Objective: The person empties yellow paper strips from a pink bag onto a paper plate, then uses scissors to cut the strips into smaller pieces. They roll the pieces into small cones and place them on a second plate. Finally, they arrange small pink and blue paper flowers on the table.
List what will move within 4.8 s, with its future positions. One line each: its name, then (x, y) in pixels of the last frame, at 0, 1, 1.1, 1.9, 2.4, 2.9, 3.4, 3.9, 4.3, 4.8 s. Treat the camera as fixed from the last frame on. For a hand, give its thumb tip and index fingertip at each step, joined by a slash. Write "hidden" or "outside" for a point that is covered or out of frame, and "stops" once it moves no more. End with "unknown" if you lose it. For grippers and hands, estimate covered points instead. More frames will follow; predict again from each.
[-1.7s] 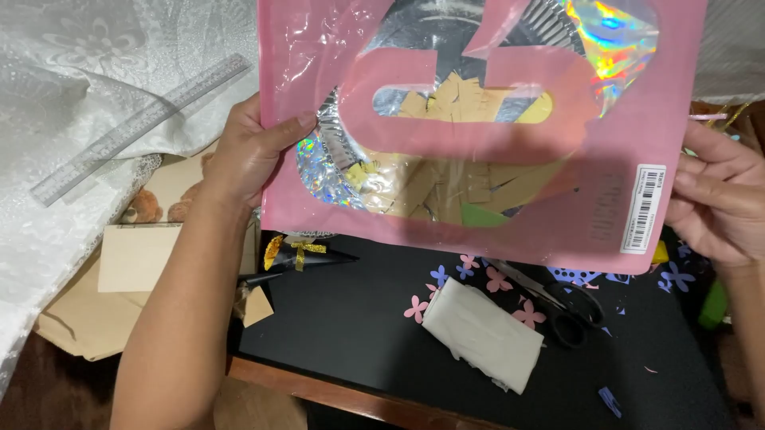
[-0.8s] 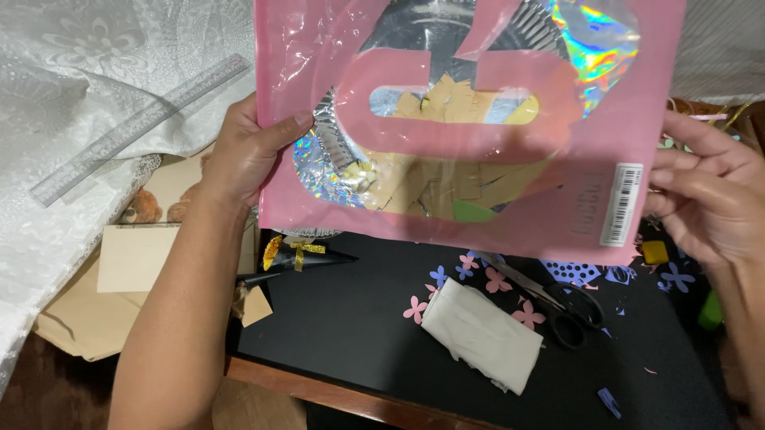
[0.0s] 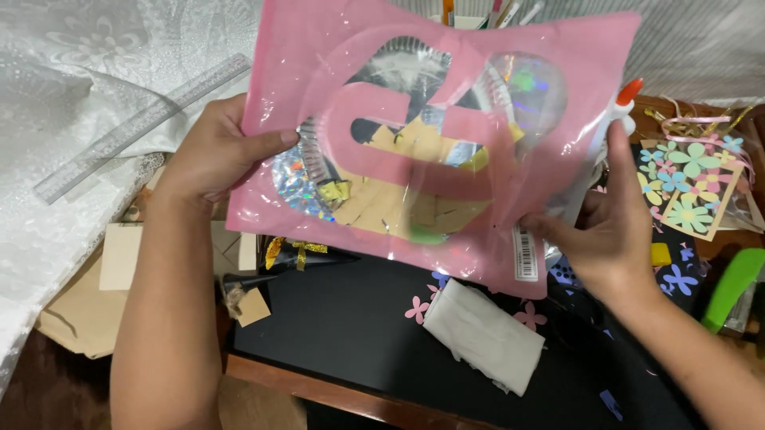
pink holographic plastic bag: (424, 143) (421, 122) (420, 122) (436, 129) (436, 152) (445, 133) (450, 140) (473, 158) (508, 180) (519, 186)
silver paper plate: (409, 137) (405, 113) (409, 110) (418, 117) (429, 134) (444, 121) (447, 125) (465, 144) (502, 168) (511, 178)
bunch of tan and yellow paper strips: (406, 185) (409, 170) (409, 169) (424, 173) (435, 194) (446, 183) (447, 187) (470, 207) (498, 227) (509, 230)
left hand: (297, 138)/(299, 118) (285, 125)/(282, 109) (285, 124)/(281, 102) (283, 119)/(286, 99) (309, 125)/(309, 115) (249, 74)/(276, 97) (277, 97)/(256, 101) (279, 77)/(304, 94) (350, 124)/(313, 54) (338, 132)/(318, 158)
right hand: (526, 224)/(622, 123) (562, 201)/(571, 202) (574, 197)/(584, 202) (599, 202)/(577, 182) (585, 191)/(576, 173) (601, 176)/(600, 153) (601, 187)/(604, 134) (595, 216)/(594, 197) (621, 236)/(619, 193) (627, 240)/(629, 202)

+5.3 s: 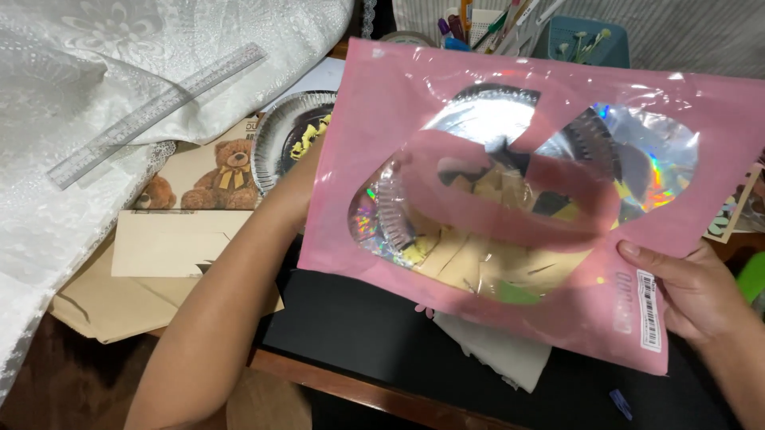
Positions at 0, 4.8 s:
pink holographic plastic bag: (520, 197) (536, 115)
silver paper plate: (500, 191) (451, 290)
bunch of tan and yellow paper strips: (496, 245) (521, 234)
left hand: (359, 135)/(352, 142) (416, 31)/(425, 39)
right hand: (627, 251)/(622, 224) (705, 129)/(719, 68)

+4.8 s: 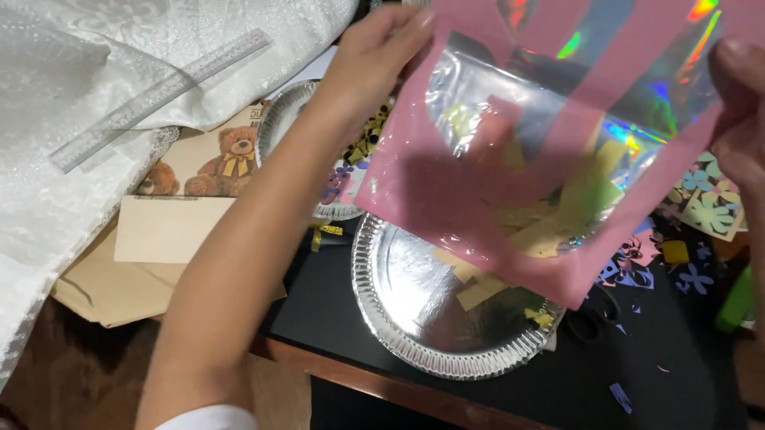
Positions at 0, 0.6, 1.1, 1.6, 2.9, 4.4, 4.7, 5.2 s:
pink holographic plastic bag: (544, 107) (544, 105) (532, 74) (543, 58) (516, 66) (500, 78) (501, 78) (500, 68)
bunch of tan and yellow paper strips: (526, 227) (531, 205) (530, 188) (540, 136) (538, 151) (508, 213) (508, 229) (500, 256)
left hand: (427, 19)/(435, 27) (426, 19)/(436, 30) outside/(419, 4) outside/(388, 4) outside (323, 10)/(338, 17) (324, 6)/(338, 19) outside/(323, 23)
right hand: (712, 125)/(729, 64) (455, 340)/(428, 312) (444, 366)/(413, 309) (445, 368)/(414, 311) (577, 212)/(597, 223) (607, 190)/(601, 191) (612, 216)/(583, 197) (601, 208)/(593, 181)

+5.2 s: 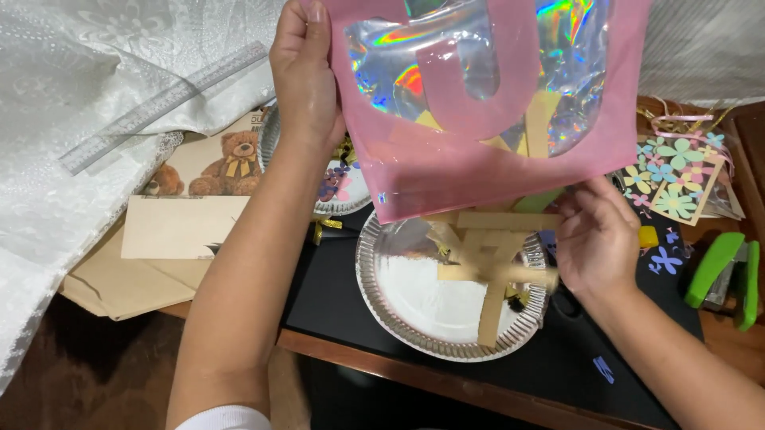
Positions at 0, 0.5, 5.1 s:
pink holographic plastic bag: (484, 66) (491, 71) (500, 40)
bunch of tan and yellow paper strips: (490, 239) (468, 254) (468, 254)
left hand: (317, 4)/(328, 27) outside/(341, 7) outside
right hand: (579, 192)/(571, 168) (574, 179)/(546, 176) (601, 50)/(602, 38)

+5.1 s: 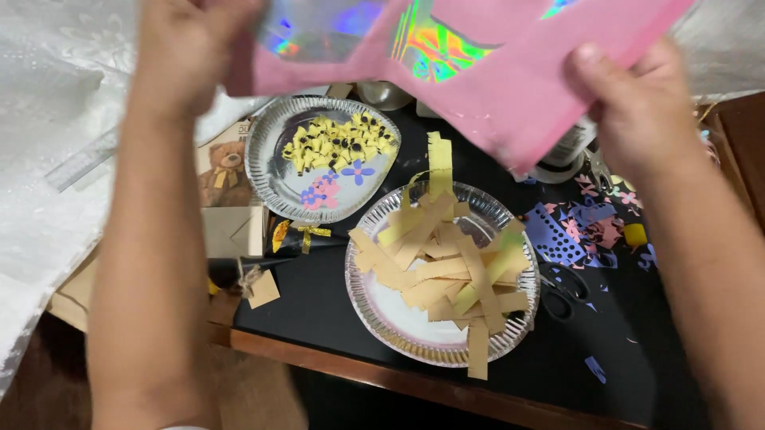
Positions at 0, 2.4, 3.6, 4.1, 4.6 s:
pink holographic plastic bag: (478, 48) hidden (735, 173) stops
yellow paper strip: (440, 170) (441, 168) (487, 141) (503, 95) (486, 141)
yellow paper strip: hidden hidden (494, 156) (531, 132) (517, 151)
left hand: (264, 0)/outside (426, 188)/(440, 159) (486, 127)/(485, 89) (494, 85)/(492, 31) (492, 131)/(509, 85)

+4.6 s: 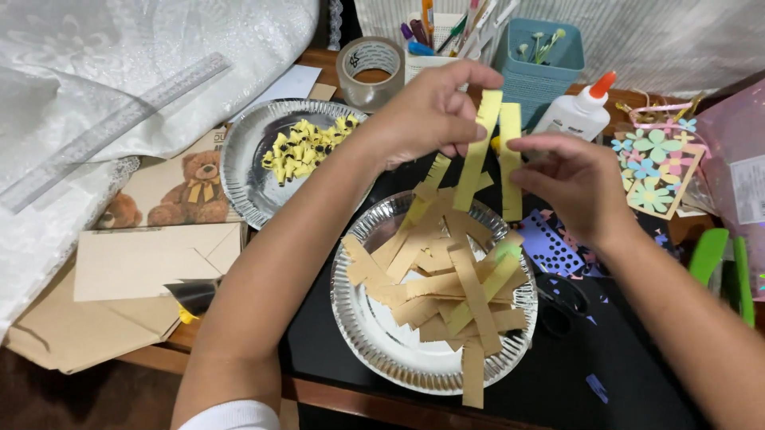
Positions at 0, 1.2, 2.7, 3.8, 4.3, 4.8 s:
black-handled scissors: (550, 302) (550, 303) (545, 134) (455, 163) (429, 158) (438, 175)
yellow paper strip: (477, 149) (462, 228) stops
yellow paper strip: (512, 161) (479, 217) (479, 217) (479, 217) (475, 202) (509, 172)
left hand: (484, 135)/(501, 85) (427, 187)/(450, 162) (512, 149)/(527, 132) (482, 196)/(478, 140) (441, 200)/(442, 156) (458, 217)/(450, 175)
right hand: (514, 174)/(513, 146) (567, 315)/(554, 279) (552, 141)/(536, 129) (486, 178)/(481, 159) (476, 194)/(464, 177) (513, 172)/(525, 144)

